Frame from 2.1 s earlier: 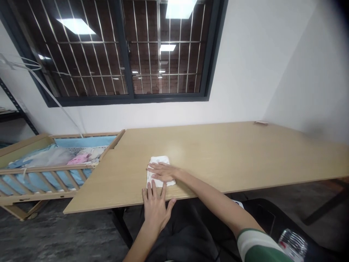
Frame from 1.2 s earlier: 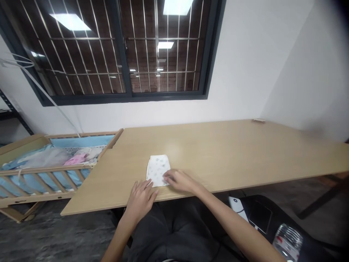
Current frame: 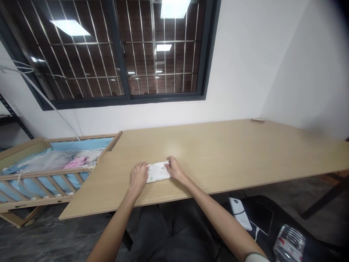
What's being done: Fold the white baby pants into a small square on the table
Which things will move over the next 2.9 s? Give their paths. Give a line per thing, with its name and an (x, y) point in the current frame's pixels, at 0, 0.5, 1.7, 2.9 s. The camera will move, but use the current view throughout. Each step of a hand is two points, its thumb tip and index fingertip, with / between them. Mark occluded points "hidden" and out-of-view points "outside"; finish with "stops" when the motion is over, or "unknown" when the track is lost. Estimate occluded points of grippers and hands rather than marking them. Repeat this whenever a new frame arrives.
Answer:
left hand: (147, 166)/(148, 167) (163, 177)/(157, 166) (148, 172)/(149, 169) (168, 193)/(162, 183)
right hand: (167, 163)/(167, 158) (158, 178)/(155, 167) (164, 163)/(163, 155) (147, 188)/(140, 181)

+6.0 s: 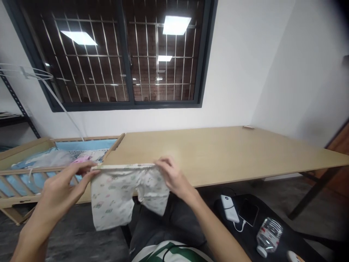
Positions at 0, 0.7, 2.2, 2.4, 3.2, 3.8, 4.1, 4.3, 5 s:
white patterned baby pants: (129, 189) (159, 172) (159, 167) (158, 169) (149, 172) (148, 172) (148, 166) (148, 166) (151, 171)
right hand: (161, 168)/(152, 162) (172, 151)/(169, 149) unknown

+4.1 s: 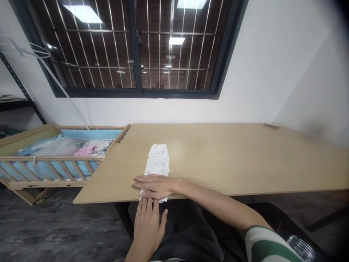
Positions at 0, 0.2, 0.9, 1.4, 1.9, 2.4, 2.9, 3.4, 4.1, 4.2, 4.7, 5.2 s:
white patterned baby pants: (156, 169) (157, 168) (159, 172) (163, 171) (166, 176) (170, 172) (166, 168) (166, 165) (166, 168) (166, 167) (166, 167) (167, 164)
left hand: (163, 208)/(157, 195) (161, 209)/(158, 193) (165, 208)/(163, 190) (155, 200)/(160, 194) (153, 209)/(162, 205) (156, 183)/(158, 181) (161, 151)/(160, 153) (175, 187)/(167, 178) (172, 190)/(167, 177) (168, 188)/(167, 177) (158, 177)/(159, 178) (156, 166)/(155, 165)
right hand: (142, 194)/(133, 183) (146, 186)/(138, 178) (154, 152)/(153, 146) (160, 170)/(158, 166) (180, 206)/(170, 202) (181, 179)/(175, 174) (172, 153)/(170, 151) (158, 177)/(150, 168) (158, 159)/(156, 152) (159, 159)/(156, 151) (175, 187)/(170, 175) (177, 162)/(176, 161)

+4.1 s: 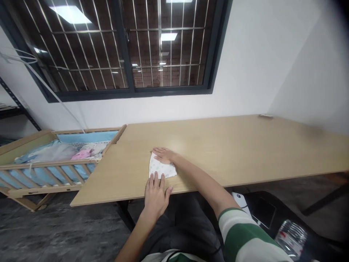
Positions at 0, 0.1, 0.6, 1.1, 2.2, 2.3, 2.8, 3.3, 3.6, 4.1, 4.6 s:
white patterned baby pants: (161, 165) (161, 165) (161, 164) (162, 161) (161, 159) (162, 159) (164, 158) (162, 160) (161, 162) stops
left hand: (168, 186)/(163, 174) (164, 184)/(162, 174) (153, 174)/(155, 175) (151, 164)/(151, 163) (162, 163)/(155, 155) (161, 165)/(154, 155) (157, 163)/(158, 156) (156, 163)/(152, 158) (156, 167)/(153, 163) (172, 180)/(165, 169) (171, 179)/(163, 169)
right hand: (154, 157)/(152, 150) (155, 157)/(152, 149) (170, 183)/(165, 171) (171, 159)/(170, 157) (167, 159)/(165, 152) (168, 159)/(166, 151) (171, 161)/(166, 153) (160, 147)/(162, 142) (158, 153)/(159, 149) (150, 174)/(143, 170) (156, 162)/(151, 157)

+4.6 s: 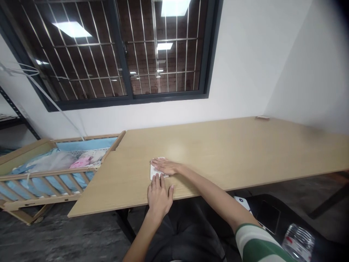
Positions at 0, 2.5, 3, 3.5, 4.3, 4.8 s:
white patterned baby pants: (158, 169) (100, 254) (85, 245) (152, 181) (165, 179) (165, 176)
right hand: (154, 168)/(149, 163) outside/(99, 250) (126, 214)/(128, 213) (181, 146)/(174, 141) (176, 158)/(172, 156) (174, 153)/(170, 151)

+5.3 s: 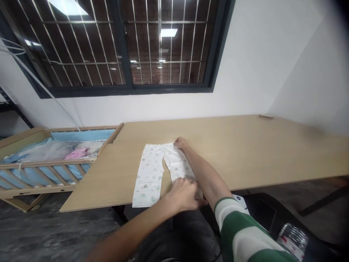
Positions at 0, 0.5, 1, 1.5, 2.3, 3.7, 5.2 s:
white patterned baby pants: (162, 169) (161, 169) (153, 173) (149, 176) (149, 170) (157, 169) (160, 165)
left hand: (203, 198)/(193, 189) (190, 191)/(189, 194) (145, 195)/(143, 206) (134, 202)/(133, 212) (155, 211)/(151, 199) (152, 201)/(156, 192) (152, 151)/(152, 151)
right hand: (175, 145)/(175, 144) (173, 141)/(174, 139) (152, 139)/(152, 135) (147, 145)/(147, 141) (136, 203)/(125, 194) (155, 170)/(153, 170) (165, 152)/(164, 151)

